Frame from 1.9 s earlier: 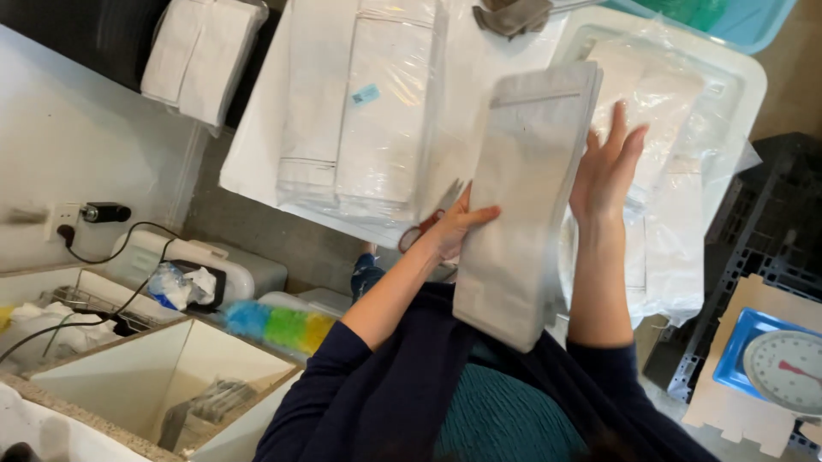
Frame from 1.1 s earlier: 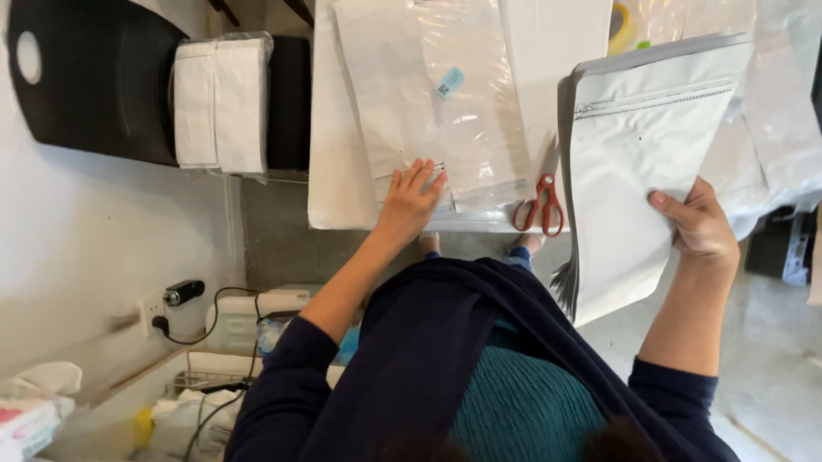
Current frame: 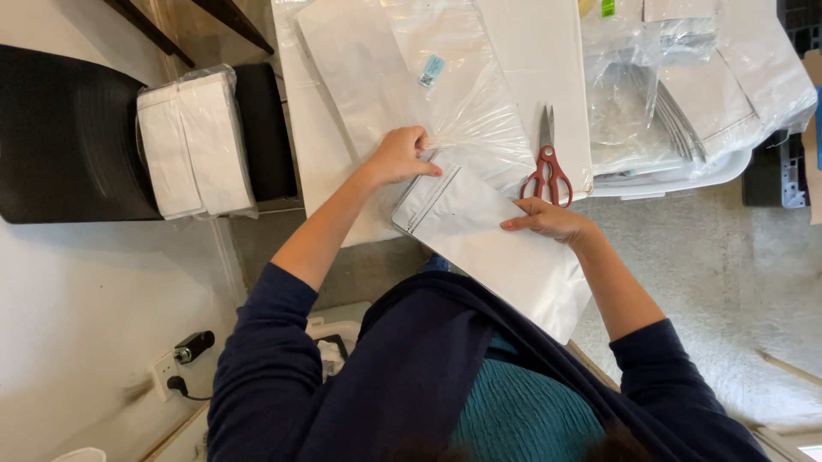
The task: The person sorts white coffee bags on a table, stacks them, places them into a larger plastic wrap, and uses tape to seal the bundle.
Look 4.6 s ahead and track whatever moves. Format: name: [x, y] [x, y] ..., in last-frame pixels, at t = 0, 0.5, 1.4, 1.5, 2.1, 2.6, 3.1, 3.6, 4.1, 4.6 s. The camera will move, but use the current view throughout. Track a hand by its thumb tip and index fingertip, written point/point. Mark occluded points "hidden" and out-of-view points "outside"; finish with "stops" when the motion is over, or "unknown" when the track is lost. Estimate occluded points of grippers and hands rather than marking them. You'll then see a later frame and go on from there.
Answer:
stack of white coffee bags: [495, 244] [504, 238] [433, 177] [435, 187] [408, 143] [386, 91] [388, 80] [391, 84] [380, 47] hidden
clear plastic bag of white pouches with blue label: [414, 83] [414, 87] [413, 74] [416, 77] [412, 81] [408, 74] [412, 75] [410, 85] [417, 87] [386, 112]
left hand: [441, 177]/[420, 154] [428, 159]/[433, 161] [413, 190]/[421, 182] [423, 185]/[431, 179] [431, 185]/[441, 176] [438, 191]/[450, 185] [437, 195]/[444, 189] [379, 216]/[365, 168] [306, 172]/[310, 140] [185, 4]/[215, 2]
right hand: [498, 226]/[496, 224] [506, 211]/[504, 209] [456, 191]/[462, 175] [468, 210]/[471, 216] [444, 220]/[454, 213] [451, 167]/[447, 177] [424, 178]/[433, 196] [504, 149]/[506, 128] [533, 55]/[539, 74] outside

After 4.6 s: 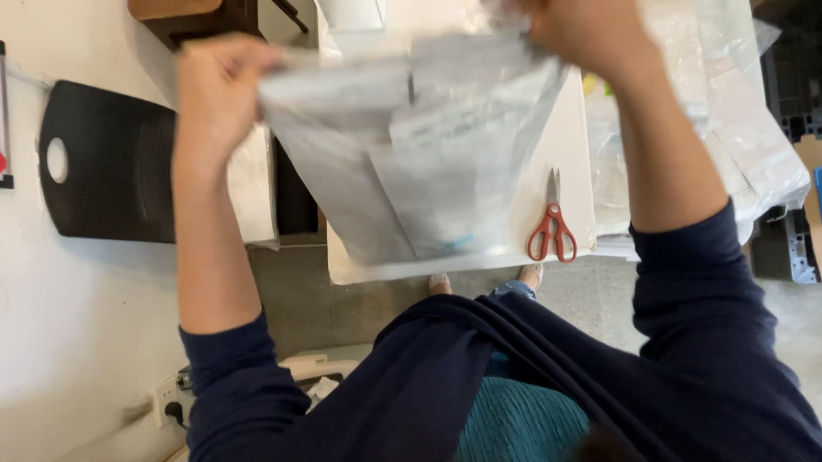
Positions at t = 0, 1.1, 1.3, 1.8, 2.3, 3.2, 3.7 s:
clear plastic bag of white pouches with blue label: [411, 154] [414, 180] [425, 178] [413, 144] [418, 140] [382, 159] [388, 140]
left hand: [267, 59]/[289, 60] [365, 182]/[359, 190] [378, 227]/[371, 225] [372, 244]/[361, 175] [370, 235]/[354, 174] [365, 169]/[349, 151] [352, 187]/[360, 198]
right hand: [537, 26]/[543, 18] [384, 217]/[401, 186] [389, 187]/[394, 165] [396, 239]/[393, 216] [397, 203]/[400, 205] [376, 166]/[388, 163] [459, 139]/[427, 129]

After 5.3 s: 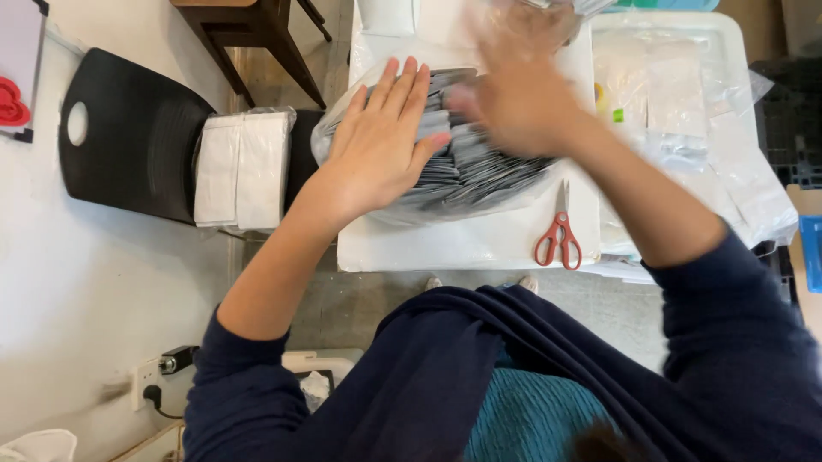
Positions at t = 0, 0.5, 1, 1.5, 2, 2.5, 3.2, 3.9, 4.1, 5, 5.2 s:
clear plastic bag of white pouches with blue label: [450, 151] [458, 160] [443, 143] [442, 133] [437, 127] [409, 126] [416, 99] [457, 172] [467, 211] [478, 208] [473, 207]
left hand: [446, 127]/[426, 59] [425, 108]/[417, 49] [321, 103]/[343, 102] [310, 61]/[336, 67] [315, 47]/[332, 60] [339, 80]/[335, 66] [335, 41]/[337, 55] [401, 233]/[409, 238] [417, 263]/[426, 267] [405, 259]/[402, 276] [410, 259]/[395, 272]
right hand: [483, 58]/[509, 56] [436, 176]/[426, 95] unknown

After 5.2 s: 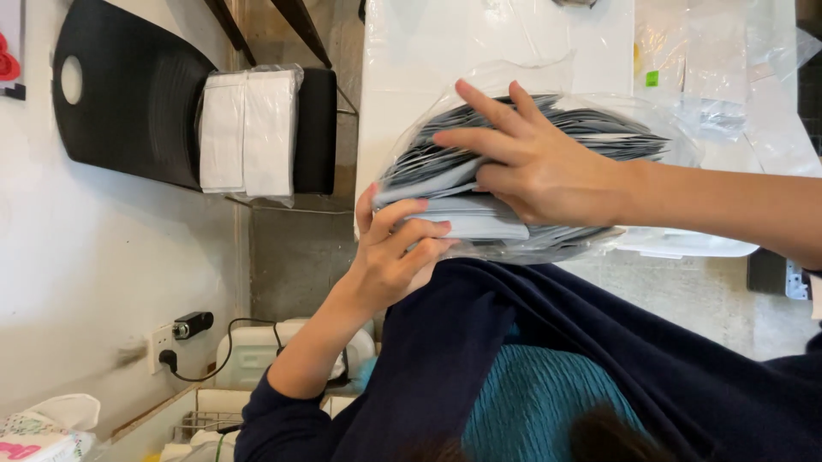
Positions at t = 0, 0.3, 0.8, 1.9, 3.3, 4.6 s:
clear plastic bag of white pouches with blue label: [527, 177] [523, 168] [523, 151] [489, 143] [484, 82] [466, 79]
left hand: [453, 232]/[437, 247] [445, 227]/[432, 240] [429, 219]/[425, 226] [422, 198]/[411, 201] [414, 138]/[410, 148] [518, 165]/[535, 139]
right hand: [482, 175]/[494, 183] [452, 213]/[428, 141] [442, 207]/[415, 186] [472, 143]/[436, 117] [595, 28]/[590, 32] [570, 131]/[581, 123]

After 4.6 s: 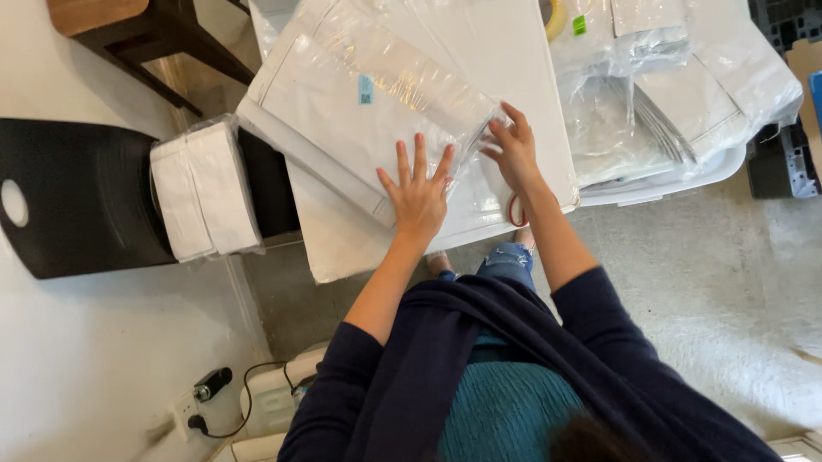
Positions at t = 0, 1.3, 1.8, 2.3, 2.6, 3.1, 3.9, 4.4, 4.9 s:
clear plastic bag of white pouches with blue label: [372, 103] [370, 121] stops
roll of yellowish packing tape: [550, 15] [550, 15] [545, 11] outside outside [566, 112] [589, 119] [588, 127] [627, 147]
left hand: [446, 177]/[452, 148] [510, 208]/[510, 181] [563, 187]/[561, 178] [553, 150]/[551, 140] [566, 131]/[559, 123] [563, 124]/[531, 119] [592, 159]/[553, 103] [595, 166]/[558, 139] [632, 172]/[595, 141]
right hand: [494, 122]/[506, 108] [524, 133]/[521, 127] [565, 37]/[553, 22] [579, 14]/[576, 8] [643, 4]/outside [597, 130]/[603, 88] [620, 128]/[604, 89] [643, 135]/[630, 87] [660, 153]/[647, 140]

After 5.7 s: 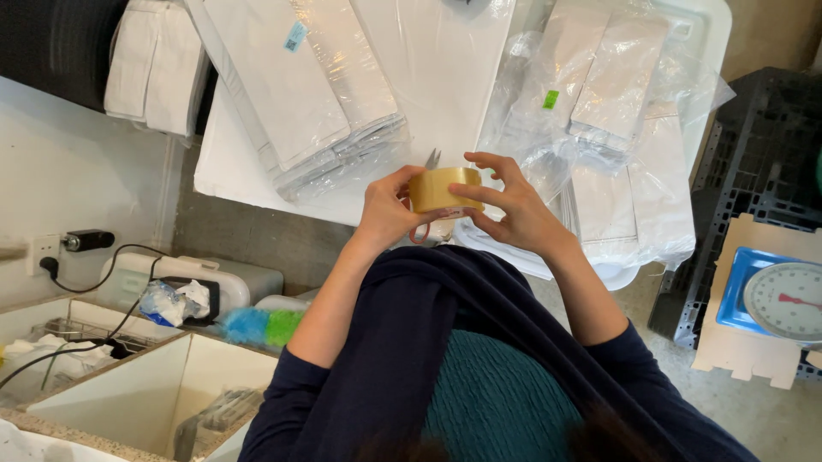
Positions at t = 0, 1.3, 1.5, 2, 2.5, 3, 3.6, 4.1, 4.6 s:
roll of yellowish packing tape: [444, 193] [433, 211] [439, 225] [412, 193] [407, 189] stops
left hand: [447, 216]/[431, 178] [430, 236]/[416, 196] [436, 257]/[427, 218] [442, 222]/[414, 218] [438, 214]/[409, 216] [431, 209]/[408, 214] [437, 213]/[406, 215] stops
right hand: [467, 212]/[452, 188] [456, 217]/[451, 214] [447, 228]/[450, 212] [438, 181]/[428, 192] [425, 196]/[417, 185] [414, 196]/[413, 186] [429, 193]/[417, 186] [435, 203]/[422, 195] [432, 205]/[439, 182]

